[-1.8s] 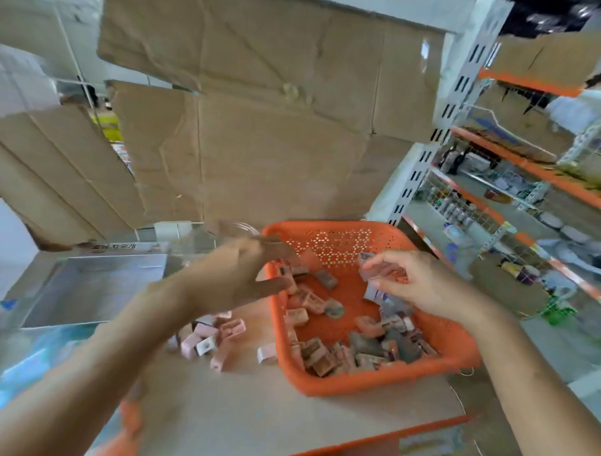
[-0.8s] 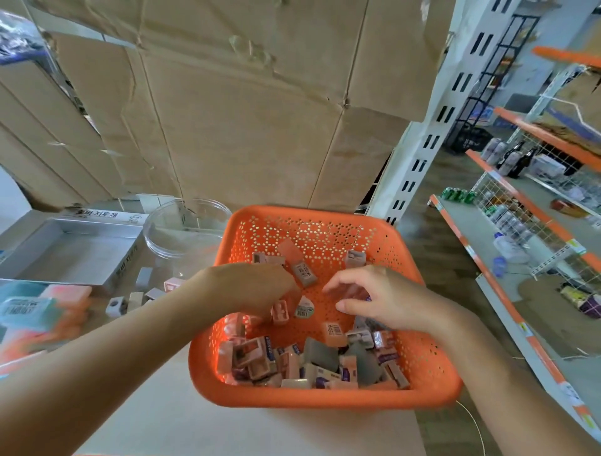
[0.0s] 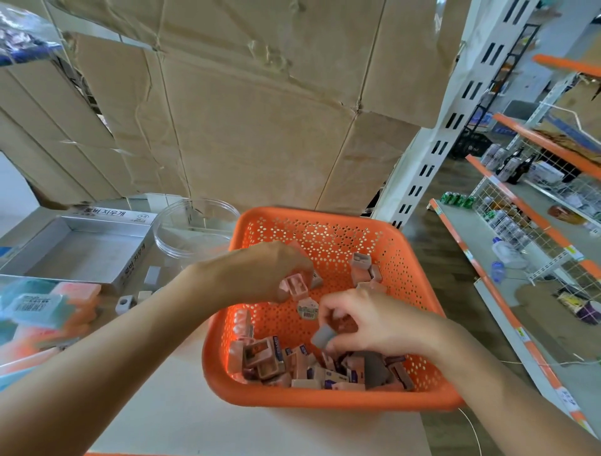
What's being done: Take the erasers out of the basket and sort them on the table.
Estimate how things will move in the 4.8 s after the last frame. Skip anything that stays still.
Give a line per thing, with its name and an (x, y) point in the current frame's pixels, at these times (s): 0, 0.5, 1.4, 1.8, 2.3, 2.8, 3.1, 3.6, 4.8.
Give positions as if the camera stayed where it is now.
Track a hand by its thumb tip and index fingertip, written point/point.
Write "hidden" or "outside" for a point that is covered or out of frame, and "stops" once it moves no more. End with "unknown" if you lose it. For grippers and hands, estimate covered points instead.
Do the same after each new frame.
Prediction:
pink pencil sharpeners: (297, 286) (219, 233) (161, 284) hidden hidden hidden hidden hidden hidden
blue eraser: (325, 338) (313, 272) (230, 286) (111, 294) outside outside stops
left hand: (295, 290)/(312, 272) (216, 249)/(242, 228) (160, 295)/(184, 272) (30, 248)/(55, 225) outside (2, 251)/(37, 225) (93, 247)/(124, 223) (246, 251)/(265, 235) (302, 270)/(311, 251)
right hand: (320, 346)/(320, 328) (307, 279)/(299, 263) (227, 288)/(220, 278) (114, 298)/(96, 286) outside outside (161, 284)/(161, 277) (360, 270)/(354, 254) (366, 271)/(354, 258)

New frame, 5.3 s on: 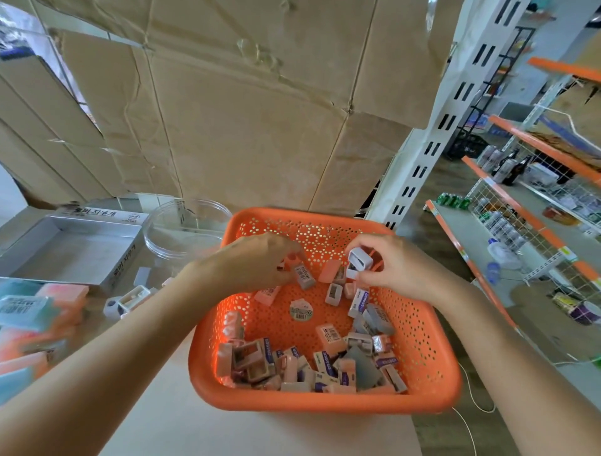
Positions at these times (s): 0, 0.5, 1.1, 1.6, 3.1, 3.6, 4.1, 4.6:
white and grey pencil sharpeners: (360, 260) (346, 282) (346, 280) (345, 265) (170, 299) hidden hidden hidden
white erasers in purple sleeves: (291, 359) (297, 351) (303, 341) (279, 278) outside outside outside hidden
left hand: (298, 275)/(308, 259) (316, 374)/(307, 351) (308, 360)/(322, 350) (267, 277)/(287, 265) outside outside outside outside
right hand: (350, 276)/(341, 254) (336, 297)/(328, 274) (336, 296)/(328, 272) (328, 281)/(327, 255) (151, 307)/(176, 270) (133, 285)/(142, 250) (51, 264)/(62, 231) (74, 273)/(88, 241)

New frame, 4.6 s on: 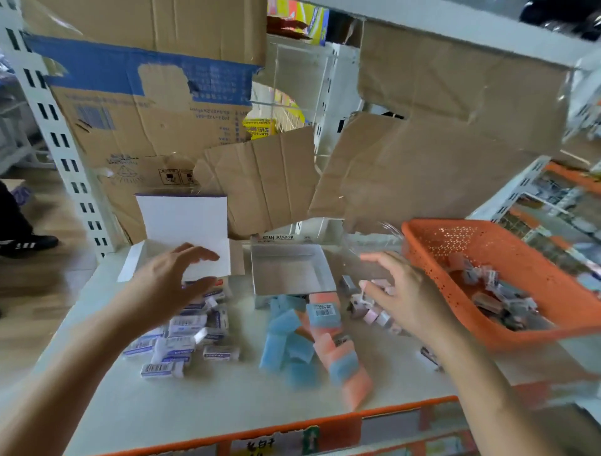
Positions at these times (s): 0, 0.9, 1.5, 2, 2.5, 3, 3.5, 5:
grey and pink pencil sharpeners: (427, 261) (427, 261) (427, 261) (426, 265) (425, 268) (424, 271) (431, 274) (465, 250)
blue and pink eraser pair: hidden (443, 271) (443, 271) (443, 271) (443, 271) (450, 275) (455, 289) (465, 270)
left hand: (217, 278)/(221, 255) (480, 241)/(449, 226) (427, 254)/(411, 248) (437, 263)/(416, 255) (432, 270)/(419, 259) (424, 269)/(415, 261) (432, 274)/(422, 263) (461, 260)/(458, 245)
right hand: (361, 280)/(356, 256) (504, 259)/(489, 236) (485, 266)/(466, 246) (484, 264)/(466, 247) (485, 267)/(467, 250) (490, 310)/(438, 261) (477, 301)/(438, 269) (470, 270)/(456, 259)

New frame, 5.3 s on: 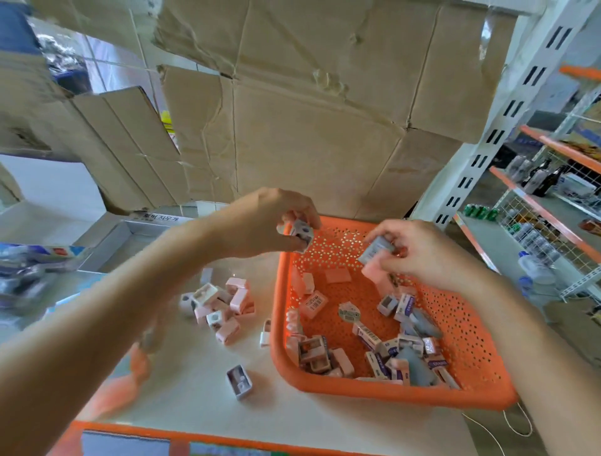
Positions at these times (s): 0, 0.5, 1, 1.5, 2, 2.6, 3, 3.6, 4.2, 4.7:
grey and pink pencil sharpeners: (300, 231) (206, 267) (230, 286) hidden hidden hidden hidden hidden hidden hidden
blue and pink eraser pair: (377, 260) (284, 251) (239, 287) (250, 296) (147, 305) (50, 361) (58, 357) stops
white erasers in purple sleeves: (367, 337) (367, 337) (367, 337) (367, 337) (367, 337) (367, 337) (367, 337) (367, 337) (367, 337) (382, 359)
left hand: (305, 246)/(319, 226) (207, 279)/(227, 265) (234, 287)/(237, 273) (218, 265)/(220, 253) (94, 252)/(112, 222) (54, 272)/(83, 242) (82, 269)/(113, 238) (269, 272)/(283, 253) (354, 294)/(362, 272) (356, 292)/(365, 270)
right hand: (372, 264)/(361, 244) (303, 255)/(292, 232) (257, 292)/(252, 263) (265, 296)/(254, 269) (156, 303)/(151, 290) (37, 346)/(67, 336) (85, 316)/(93, 308) (361, 290)/(354, 272) (373, 342)/(346, 310) (388, 356)/(355, 336)

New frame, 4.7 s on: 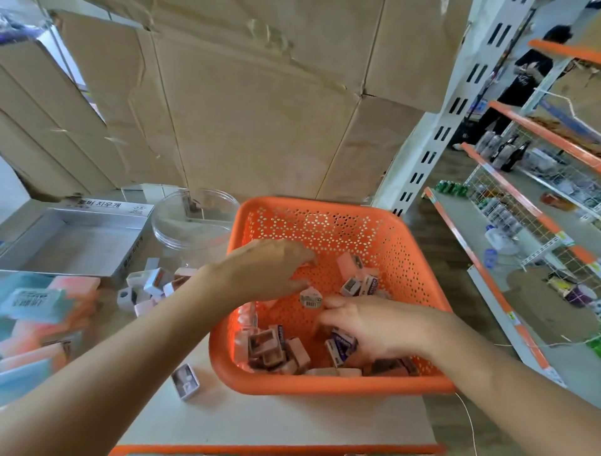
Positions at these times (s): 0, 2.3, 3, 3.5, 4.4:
white erasers in purple sleeves: (342, 344) (341, 290) (270, 256) (205, 271) (76, 248)
pale pencil sharpeners: (267, 343) (279, 338) (149, 244) (120, 339) (52, 337)
left hand: (315, 278)/(325, 254) (282, 356)/(296, 330) (178, 264)/(190, 245) (136, 354)/(163, 330) outside/(28, 211)
right hand: (348, 340)/(315, 322) (335, 306)/(323, 283) (265, 271)/(249, 246) (200, 289)/(186, 261) (85, 264)/(44, 234)

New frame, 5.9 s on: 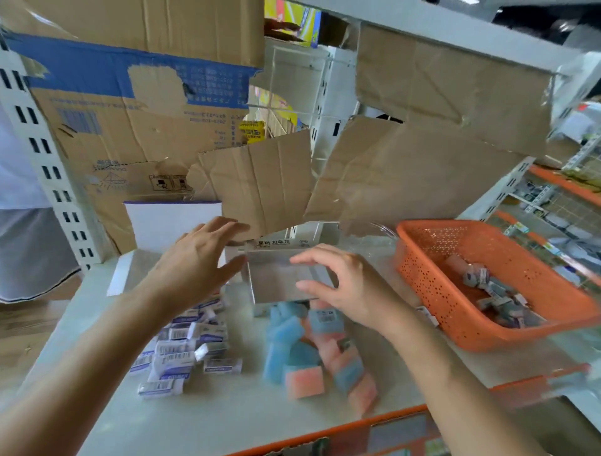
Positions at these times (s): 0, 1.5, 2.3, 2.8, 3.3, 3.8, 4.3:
left hand: (248, 255)/(250, 224) (434, 291)/(426, 278) (437, 269)/(439, 259) (433, 279)/(424, 261) (450, 267)/(444, 255) (437, 263)/(433, 253) (438, 265)/(435, 256)
right hand: (294, 281)/(288, 261) (492, 265)/(475, 248) (487, 262)/(465, 253) (486, 267)/(465, 260) (488, 287)/(466, 277) (469, 329)/(444, 314) (476, 334)/(449, 322)

